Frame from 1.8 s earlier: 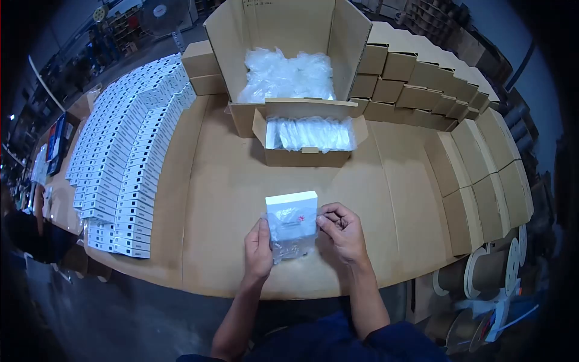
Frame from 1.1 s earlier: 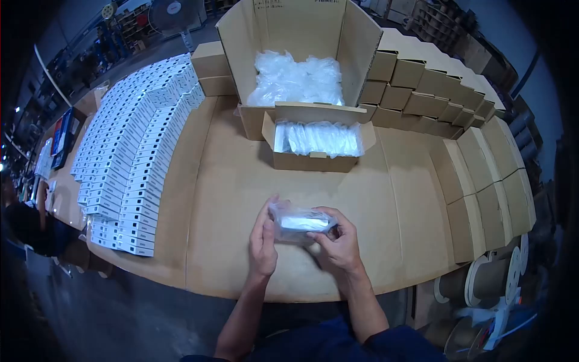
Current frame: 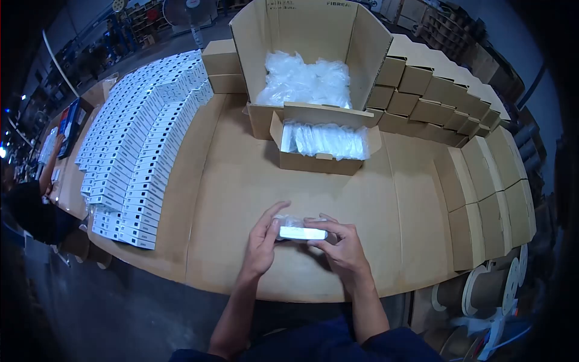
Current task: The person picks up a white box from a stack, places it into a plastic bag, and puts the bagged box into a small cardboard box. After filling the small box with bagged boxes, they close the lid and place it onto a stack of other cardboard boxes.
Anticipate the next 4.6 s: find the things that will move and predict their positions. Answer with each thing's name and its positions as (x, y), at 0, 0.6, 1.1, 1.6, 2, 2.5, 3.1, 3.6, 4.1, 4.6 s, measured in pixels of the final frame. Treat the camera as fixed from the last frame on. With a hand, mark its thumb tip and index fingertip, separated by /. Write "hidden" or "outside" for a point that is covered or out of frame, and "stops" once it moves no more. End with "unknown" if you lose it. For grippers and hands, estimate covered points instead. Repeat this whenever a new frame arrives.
white box in clear plastic bag: (301, 233) (285, 216) (290, 124) (294, 128) (293, 135) (294, 139) (292, 188) (290, 192) (301, 192) hidden
small brown cardboard box: (323, 150) (323, 150) (323, 150) (323, 150) (323, 150) (323, 146) (324, 190) stops
left hand: (278, 220)/(285, 204) (283, 224)/(286, 209) (266, 154)/(272, 127) (256, 150)/(264, 139) (260, 156)/(264, 137) (283, 147)/(273, 139) (274, 161)/(274, 150) (286, 153)/(279, 146) (312, 222)/(278, 152) (321, 210)/(285, 146)
right hand: (308, 243)/(306, 226) (307, 230)/(302, 218) (297, 141)/(304, 118) (290, 143)/(298, 126) (280, 161)/(296, 136) (371, 152)/(376, 149) (380, 190)/(373, 197) (351, 223)/(368, 182) (338, 220)/(364, 182) (334, 215)/(361, 185)

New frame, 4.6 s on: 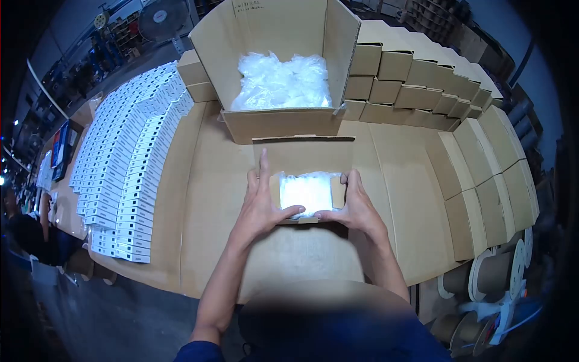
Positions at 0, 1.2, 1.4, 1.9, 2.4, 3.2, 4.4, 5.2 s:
small brown cardboard box: (305, 195) (306, 198) (304, 198) (305, 196) (304, 197) (302, 195) (457, 152) (465, 152)
left hand: (302, 213)/(259, 151) (277, 216)/(274, 198) (283, 225)/(285, 205) (290, 218)/(298, 205) (296, 219)/(291, 215) (297, 219)/(284, 207) (437, 132)/(441, 119) (448, 130)/(443, 117)
right hand: (317, 216)/(344, 182) (316, 225)/(321, 221) (319, 229)/(322, 221) (336, 227)/(332, 200) (315, 218)/(318, 217) (313, 221)/(334, 204) (466, 180)/(486, 180) (471, 191)/(488, 190)

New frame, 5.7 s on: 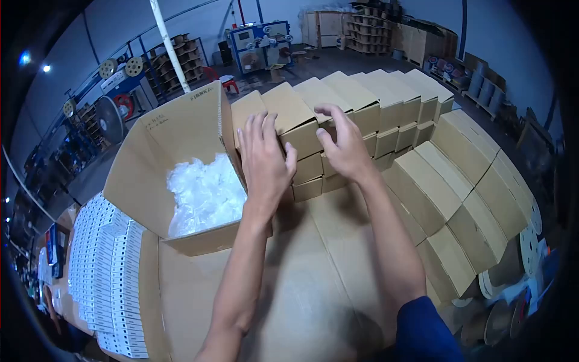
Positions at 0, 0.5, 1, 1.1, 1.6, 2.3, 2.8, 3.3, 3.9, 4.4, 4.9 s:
small brown cardboard box: (250, 118) (255, 132) (252, 124) (252, 128) (250, 291) (234, 308) (233, 300) (230, 266) (234, 256) (234, 253) (227, 254)
left hand: (283, 142)/(270, 114) (256, 127)/(258, 122) (215, 70)/(209, 80) (196, 79)/(194, 84) (165, 271)/(155, 245) (221, 319)/(198, 292) (196, 309)/(195, 301) (197, 266)/(193, 258) (206, 260)/(198, 256) (216, 268)/(195, 255) (140, 286)/(135, 279)
right hand: (321, 131)/(320, 106) (302, 146)/(298, 112) (285, 150)/(298, 95) (284, 137)/(298, 84) (298, 264)/(299, 188) (265, 316)/(264, 281) (285, 291)/(280, 263) (276, 252)/(259, 237) (280, 240)/(266, 227) (286, 240)/(283, 231) (192, 276)/(181, 265)

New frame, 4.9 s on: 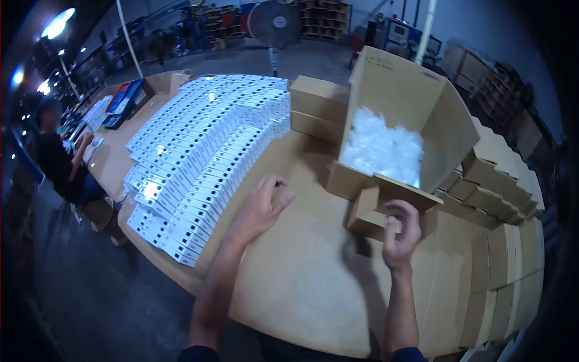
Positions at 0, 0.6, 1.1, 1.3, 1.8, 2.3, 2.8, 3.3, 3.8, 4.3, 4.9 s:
flat white box with logo: hidden (257, 112) (255, 113) (318, 147) (431, 141) (437, 172) (405, 269) (388, 294) (389, 296) (394, 297) (427, 279)
clear plastic bag: hidden hidden hidden hidden hidden (406, 154) (375, 287) (365, 299) (373, 309) (371, 295) (369, 298)
left hand: (293, 195)/(282, 183) (246, 119)/(250, 101) (246, 132)/(249, 117) (305, 170)/(316, 157) (365, 156)/(366, 148) (395, 139)/(387, 143) (372, 285)/(367, 269) (361, 285)/(354, 275) (378, 294)/(377, 289) (361, 263)/(351, 243) (364, 310)/(361, 292)
right hand: (392, 219)/(393, 204) (269, 120)/(267, 94) (272, 128)/(278, 113) (322, 144)/(311, 140) (428, 142)/(421, 139) (418, 182)/(427, 163) (390, 289)/(396, 281) (373, 307)/(376, 303) (376, 307)/(383, 303) (387, 304)/(387, 306) (430, 292)/(446, 275)

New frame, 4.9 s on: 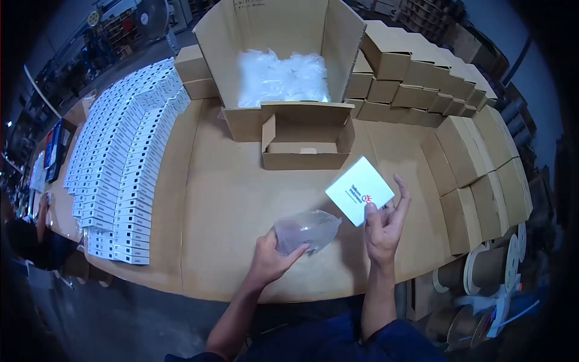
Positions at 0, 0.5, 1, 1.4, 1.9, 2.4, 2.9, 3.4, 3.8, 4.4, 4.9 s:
flat white box with logo: (360, 191) (321, 212) (303, 224) (295, 220) (294, 229) (294, 230) (296, 229) (297, 227) (288, 221) (325, 129) (340, 138)
clear plastic bag: (307, 232) (305, 239) (302, 239) (294, 231) (294, 224) (293, 227) (295, 223) (296, 230) (286, 222) (325, 129) (340, 138)
left hand: (306, 246)/(296, 228) (306, 250)/(296, 225) (284, 234)/(290, 219) (270, 225)/(282, 214) (261, 224)/(277, 210) (277, 227)/(284, 220) (273, 218)/(285, 221) (280, 231)/(283, 211) (282, 231)/(284, 216) (268, 186)/(268, 151) (269, 187)/(269, 152)
right hand: (368, 204)/(384, 181) (336, 209)/(351, 195) (317, 207)/(320, 196) (319, 220)/(320, 215) (321, 225)/(324, 209) (306, 229)/(304, 218) (304, 242)/(300, 228) (305, 236)/(303, 219) (308, 234)/(304, 220) (335, 143)/(335, 136) (342, 145)/(345, 143)

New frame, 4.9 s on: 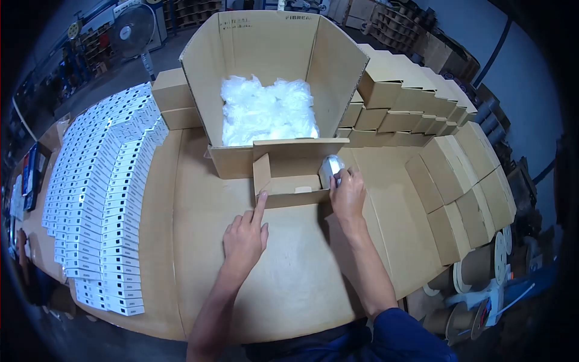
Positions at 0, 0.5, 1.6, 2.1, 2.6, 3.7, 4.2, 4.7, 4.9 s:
flat white box with logo: hidden hidden (121, 129) (203, 127) (309, 73) (295, 224) (328, 246) (326, 255) (323, 258)
clear plastic bag: hidden hidden hidden hidden hidden (314, 239) (299, 267) (310, 279) (313, 284)
left hand: (265, 228)/(263, 194) (217, 229)/(210, 220) (114, 141)/(113, 128) (193, 166)/(190, 138) (254, 107)/(256, 101) (299, 210)/(294, 199) (270, 257)/(272, 262) (310, 276)/(308, 272) (310, 278)/(309, 278)
right hand: (335, 180)/(339, 178) (314, 182)/(312, 169) (137, 125)/(127, 100) (214, 135)/(200, 124) (301, 80)/(294, 75) (315, 207)/(303, 227) (324, 263)/(315, 266) (321, 273)/(318, 273) (318, 277)/(316, 275)

